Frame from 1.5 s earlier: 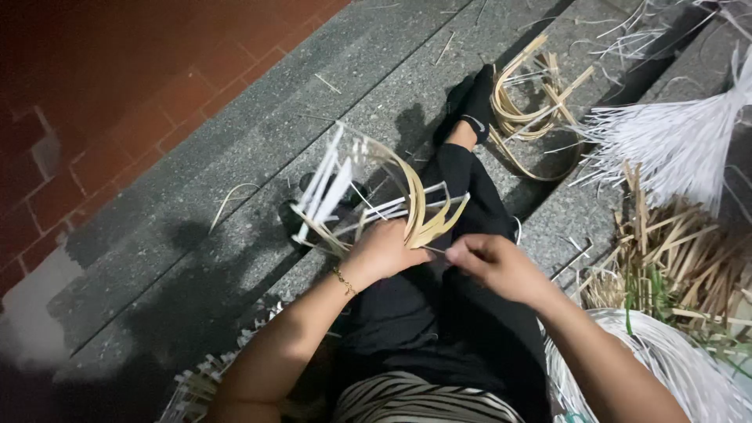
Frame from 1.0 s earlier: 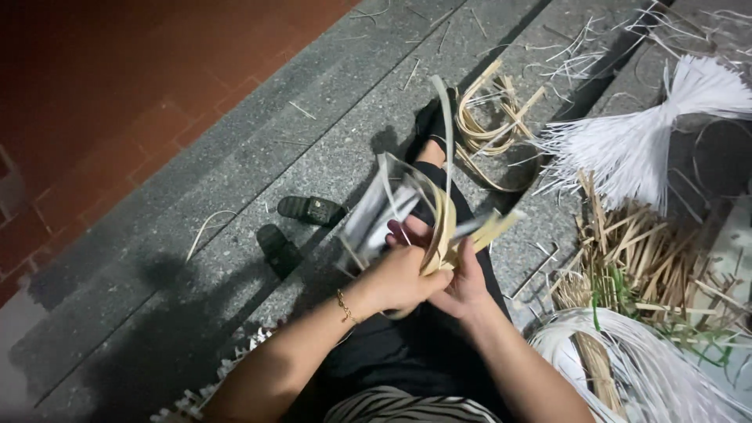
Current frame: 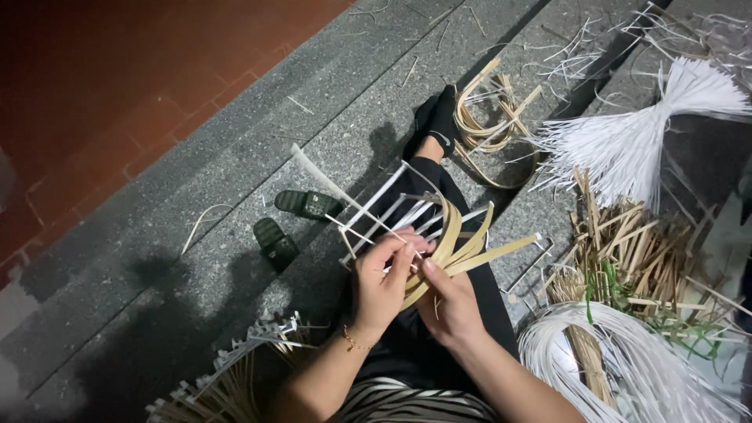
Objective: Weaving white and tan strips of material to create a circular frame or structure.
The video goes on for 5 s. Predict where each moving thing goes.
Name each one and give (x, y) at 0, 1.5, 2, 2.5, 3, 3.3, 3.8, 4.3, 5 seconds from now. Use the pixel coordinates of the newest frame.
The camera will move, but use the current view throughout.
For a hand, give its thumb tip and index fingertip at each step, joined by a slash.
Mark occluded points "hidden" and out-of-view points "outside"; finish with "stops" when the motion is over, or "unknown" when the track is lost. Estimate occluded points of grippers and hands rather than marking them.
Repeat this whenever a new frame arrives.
bundle of tan frames with white-wrapped crossbars: (432, 241) (489, 232) (499, 235) (500, 233) (490, 231) (496, 231) (480, 218) (291, 219) (290, 397)
thin tying strip: (358, 209) (417, 283) (427, 269) (431, 299) (421, 276) (438, 285) hidden hidden hidden
left hand: (410, 243)/(421, 245) (407, 280)/(407, 283) (420, 263)/(414, 264) (426, 316)/(416, 316) (429, 279)/(430, 286) (430, 305)/(428, 305) (440, 298)/(433, 280) (278, 300)/(273, 289) outside
right hand: (427, 266)/(420, 246) (434, 286)/(432, 286) (443, 280)/(436, 279) (455, 265)/(445, 263) (460, 267)/(445, 282) (463, 257)/(443, 261) (473, 249)/(458, 258) (447, 286)/(432, 272) (470, 308)/(468, 299)

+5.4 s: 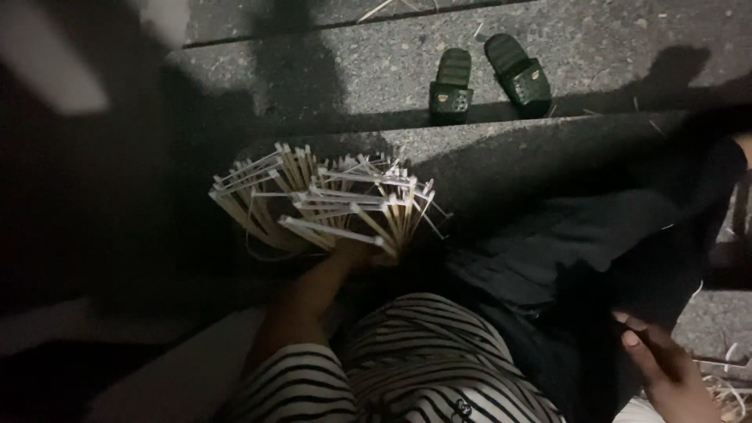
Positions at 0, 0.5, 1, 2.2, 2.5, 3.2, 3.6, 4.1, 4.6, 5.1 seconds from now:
bundle of tan frames with white-wrapped crossbars: (353, 221) (316, 206) stops
bundle of U-shaped bamboo strips: hidden hidden hidden (747, 232) outside outside outside (629, 328) (668, 362) (701, 356)
long curved bamboo strip: hidden hidden hidden hidden hidden hidden hidden hidden (631, 375) (619, 397)
left hand: (385, 274)/(393, 260) (386, 298)/(396, 277) unknown
right hand: (630, 335)/(627, 323) (617, 342)/(608, 327) (679, 313)/(656, 309) (663, 227)/(659, 227) outside outside outside outside outside/(653, 400) outside

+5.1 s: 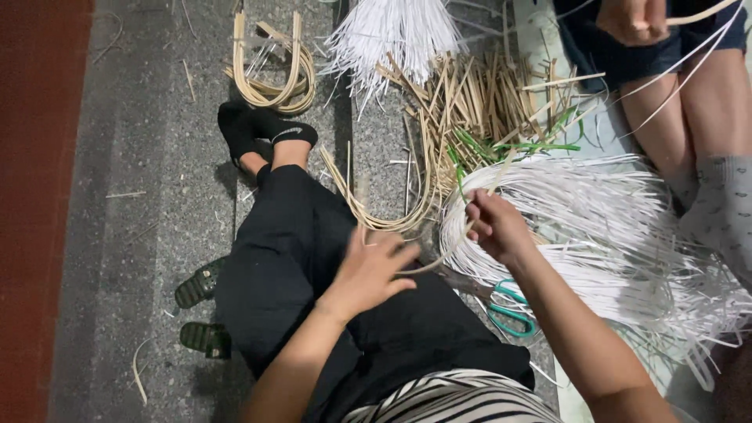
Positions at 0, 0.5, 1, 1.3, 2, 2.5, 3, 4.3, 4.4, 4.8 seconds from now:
long curved bamboo strip: (423, 268) (306, 379) (306, 379) (306, 379) (306, 379) (306, 379) (306, 379) (240, 371) (248, 353) (246, 363)
short bamboo stick: hidden hidden (466, 84) (478, 62) (372, 260) (396, 213) (384, 270) (361, 305) stops
left hand: (408, 279)/(410, 244) (219, 251)/(216, 231) (293, 292)/(296, 278) (275, 290)/(275, 282) (298, 278)/(300, 266) (115, 321)/(122, 312) (232, 294)/(229, 280) (336, 275)/(337, 266) (336, 273)/(337, 266) (342, 279)/(334, 269)
right hand: (481, 194)/(468, 198) (420, 317)/(387, 307) (449, 88)/(457, 86) (469, 73)/(466, 72) (374, 246)/(376, 265) (401, 207)/(402, 228) (382, 261)/(386, 280) (356, 304)/(364, 311) (360, 308)/(370, 311) (468, 236)/(469, 231)

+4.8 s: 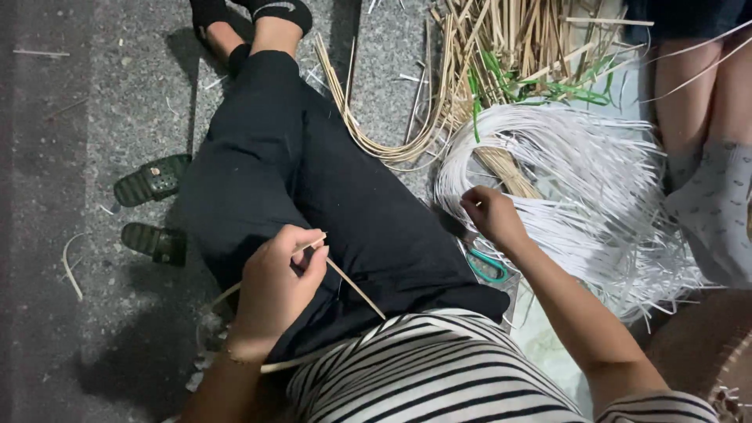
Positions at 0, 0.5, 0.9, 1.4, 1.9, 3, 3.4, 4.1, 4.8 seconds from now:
long curved bamboo strip: (202, 320) (200, 327) (184, 353) (168, 359) (181, 357) (181, 354) (168, 363) (173, 362) (174, 364)
short bamboo stick: (353, 283) (356, 293) (349, 301) (329, 299) (332, 293) (338, 287) (330, 298) (334, 292) (343, 302)
long white strip: hidden (465, 202) (243, 142) (332, 198) (312, 213) (276, 204) (267, 196) (261, 188) (291, 211)
left hand: (327, 248)/(319, 236) (331, 260)/(326, 248) (329, 266)/(327, 254) (309, 263)/(307, 254) (306, 251)/(302, 247) (325, 247)/(320, 233) (312, 251)/(312, 242) (325, 249)/(313, 248) (339, 266)/(328, 267)
right hand: (460, 207)/(462, 201) (460, 198)/(465, 194) (338, 103)/(332, 98) (435, 105)/(413, 105) (624, 109)/(615, 89) (345, 249)/(338, 242) (333, 223)/(335, 215) (322, 245)/(319, 229) (307, 226)/(320, 224)

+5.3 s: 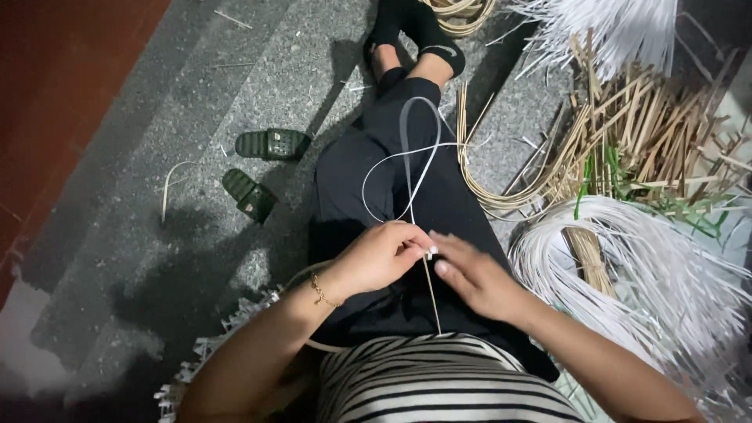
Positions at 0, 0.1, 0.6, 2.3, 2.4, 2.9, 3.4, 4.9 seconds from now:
long curved bamboo strip: (286, 291) (286, 292) (282, 304) (285, 302) (288, 303) (281, 307) (278, 313) (289, 303)
long white strip: (414, 194) (412, 199) (421, 208) (509, 242) (504, 255) (467, 235) (458, 218) (434, 238)
left hand: (420, 250)/(429, 248) (421, 248)/(429, 245) (426, 270)/(432, 258) (422, 252)/(414, 251) (422, 250)/(413, 248) (423, 255)/(407, 250) (424, 256)/(406, 253) (422, 261)/(423, 250)
right hand: (434, 261)/(434, 251) (438, 285)/(437, 277) (434, 255)/(434, 257) unknown

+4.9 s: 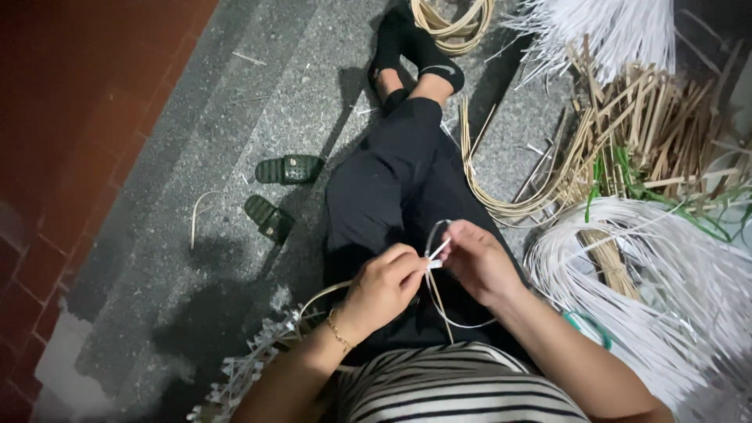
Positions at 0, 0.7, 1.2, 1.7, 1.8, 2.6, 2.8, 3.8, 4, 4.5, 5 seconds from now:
long curved bamboo strip: (298, 322) (295, 323) (311, 347) (309, 342) (312, 337) (328, 337) (310, 337) (321, 330) (319, 328) (312, 334) (318, 329)
short bamboo stick: (442, 308) (405, 238) (430, 261) (451, 235) (447, 224) (479, 280) (440, 246) (480, 296) (472, 291) (474, 302) (462, 254)
long white strip: (437, 253) (447, 204) (446, 201) (486, 250) (485, 245) (429, 259) (421, 260) (440, 239) (452, 264) (432, 241) (412, 270)
left hand: (424, 276)/(425, 266) (362, 195)/(364, 195) (394, 243)/(404, 241) (387, 235)/(391, 220) (385, 240)/(382, 231) (411, 273)/(402, 270) (404, 247)/(398, 250) (415, 277)/(412, 276) (412, 273)/(413, 271) (408, 277)/(405, 279) (405, 257)/(399, 246)
right hand: (453, 232)/(448, 243) (595, 263)/(592, 251) (431, 268)/(420, 232) (409, 275)/(403, 264) (411, 271)/(398, 257) (432, 261)/(433, 259) (437, 293)/(442, 281) (452, 237)/(447, 238) (472, 265)/(459, 267) (444, 240)/(438, 251) (442, 293)/(423, 281)

